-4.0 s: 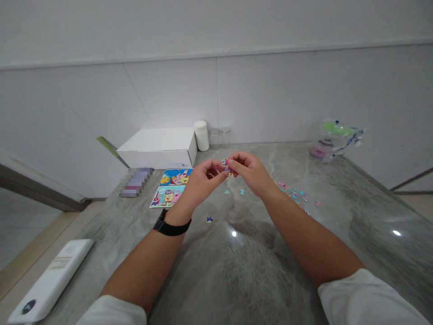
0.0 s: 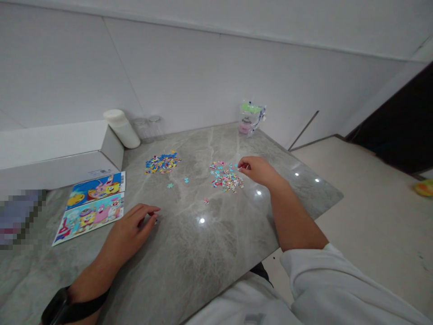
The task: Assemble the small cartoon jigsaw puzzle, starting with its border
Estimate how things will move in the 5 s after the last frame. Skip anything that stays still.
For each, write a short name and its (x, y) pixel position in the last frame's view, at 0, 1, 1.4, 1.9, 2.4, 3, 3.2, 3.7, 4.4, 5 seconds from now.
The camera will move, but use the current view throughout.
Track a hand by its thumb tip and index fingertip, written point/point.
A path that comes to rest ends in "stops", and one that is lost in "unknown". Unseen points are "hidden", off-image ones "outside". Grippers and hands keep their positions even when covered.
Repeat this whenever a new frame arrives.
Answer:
pale multicolored puzzle piece: hidden (240, 171) (209, 158) (154, 155) (152, 164) (156, 169) (156, 170) (157, 168) (158, 167) (181, 153)
left hand: (157, 216)/(159, 213) (158, 216)/(161, 213) (156, 213)/(162, 210) (158, 161)/(154, 164) (156, 171)/(154, 179) (155, 171)/(154, 179) (157, 172)/(156, 179) (154, 171)/(156, 177) (158, 172)/(158, 179) (184, 194)/(187, 192)
right hand: (240, 170)/(237, 170) (241, 174)/(239, 173) (207, 163)/(209, 158) (148, 155)/(154, 155) (150, 166)/(156, 165) (149, 168)/(159, 168) (151, 168)/(160, 169) (152, 168)/(162, 167) (154, 168)/(161, 167) (176, 151)/(184, 150)

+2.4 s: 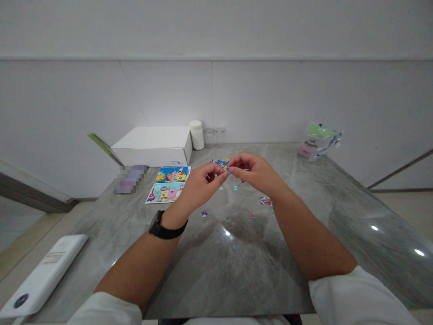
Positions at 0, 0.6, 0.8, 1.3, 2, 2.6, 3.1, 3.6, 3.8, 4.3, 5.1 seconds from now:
pale multicolored puzzle piece: (227, 169) (228, 173) (228, 174) (229, 172) (229, 172) (250, 166) (252, 170) (254, 171) (260, 171) (291, 173) (288, 196)
left hand: (228, 175)/(223, 181) (227, 175)/(223, 180) (228, 176)/(224, 181) (226, 174)/(224, 179) (228, 176)/(225, 182) (239, 201)/(241, 199) (240, 224)/(244, 220) (248, 229)/(253, 218) (248, 230)/(252, 221) (249, 229)/(253, 220) (251, 223)/(253, 220)
right hand: (227, 170)/(228, 170) (227, 172)/(230, 173) (227, 172)/(230, 174) (229, 172)/(232, 173) (229, 173)/(231, 173) (249, 163)/(253, 163) (251, 166)/(254, 167) (253, 170)/(255, 170) (258, 169)/(260, 169) (289, 172)/(291, 173) (289, 199)/(287, 196)

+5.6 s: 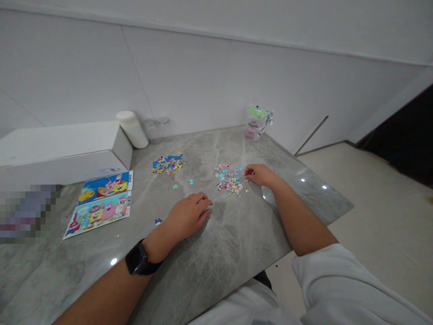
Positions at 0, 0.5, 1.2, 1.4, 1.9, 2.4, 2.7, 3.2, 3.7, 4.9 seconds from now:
turquoise puzzle piece: hidden hidden (227, 170) (213, 167) (160, 164) (170, 168) (172, 170) (172, 169) hidden (166, 180)
left hand: (208, 210)/(211, 208) (208, 209)/(211, 208) (210, 210)/(210, 211) (205, 204)/(206, 205) (165, 168)/(162, 169) (171, 174)/(170, 177) (173, 174)/(172, 178) (176, 175)/(175, 179) (150, 175)/(152, 166) (162, 187)/(164, 182)
right hand: (247, 177)/(246, 177) (239, 180)/(237, 178) (227, 173)/(228, 173) (213, 168)/(214, 167) (158, 164)/(160, 163) (169, 169)/(170, 166) (170, 168)/(169, 165) (170, 167)/(170, 163) (171, 168)/(172, 164) (175, 173)/(171, 173)

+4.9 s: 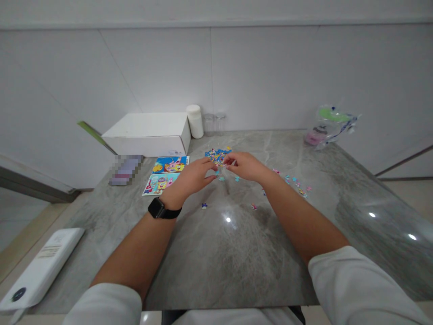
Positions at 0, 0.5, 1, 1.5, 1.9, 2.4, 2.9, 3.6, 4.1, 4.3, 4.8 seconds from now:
turquoise puzzle piece: (219, 172) (215, 178) stops
left hand: (214, 177)/(216, 172) (213, 180)/(214, 177) (214, 178)/(213, 177) (217, 163)/(216, 162) (229, 172)/(229, 170) (243, 198)/(241, 198) stops
right hand: (227, 167)/(224, 166) (222, 180)/(221, 178) (224, 176)/(221, 175) (272, 138)/(268, 138) (289, 171)/(287, 171) (289, 187)/(283, 185) (300, 186)/(295, 187) (293, 186)/(288, 184) (292, 182)/(288, 182) (306, 179)/(301, 178) (310, 177)/(307, 176)

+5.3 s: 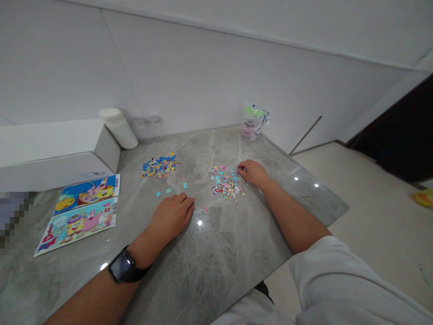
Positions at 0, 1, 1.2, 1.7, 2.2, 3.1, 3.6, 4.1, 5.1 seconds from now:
light blue puzzle piece: (239, 171) (150, 147) (150, 157) (148, 172) (150, 175) (158, 174) (171, 175) (187, 182) (181, 185)
left hand: (191, 208)/(191, 208) (180, 204)/(184, 204) (143, 168)/(145, 172) (147, 170)/(151, 176) (151, 171)/(154, 178) (158, 176)/(160, 181) (166, 183)/(170, 181) (184, 205)/(187, 192) (183, 202)/(184, 195)
right hand: (238, 172)/(237, 171) (151, 148)/(155, 147) (151, 158)/(155, 158) (155, 169)/(151, 167) (154, 173)/(153, 173) (164, 171)/(164, 174) (178, 173)/(174, 173) (193, 181)/(189, 181) (185, 184)/(184, 183)

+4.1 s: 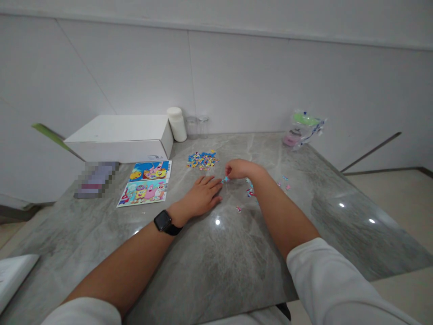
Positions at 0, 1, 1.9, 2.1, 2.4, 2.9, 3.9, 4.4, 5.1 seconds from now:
left hand: (221, 198)/(225, 187) (221, 195)/(221, 189) (222, 195)/(224, 192) (226, 206)/(228, 205) (227, 213)/(229, 210) stops
right hand: (231, 178)/(227, 178) (223, 180)/(222, 179) (259, 149)/(256, 149) (274, 163)/(272, 164) (283, 176)/(280, 176) (274, 188)/(273, 186) (285, 188)/(283, 188) (280, 175)/(278, 174) (277, 190)/(276, 189)

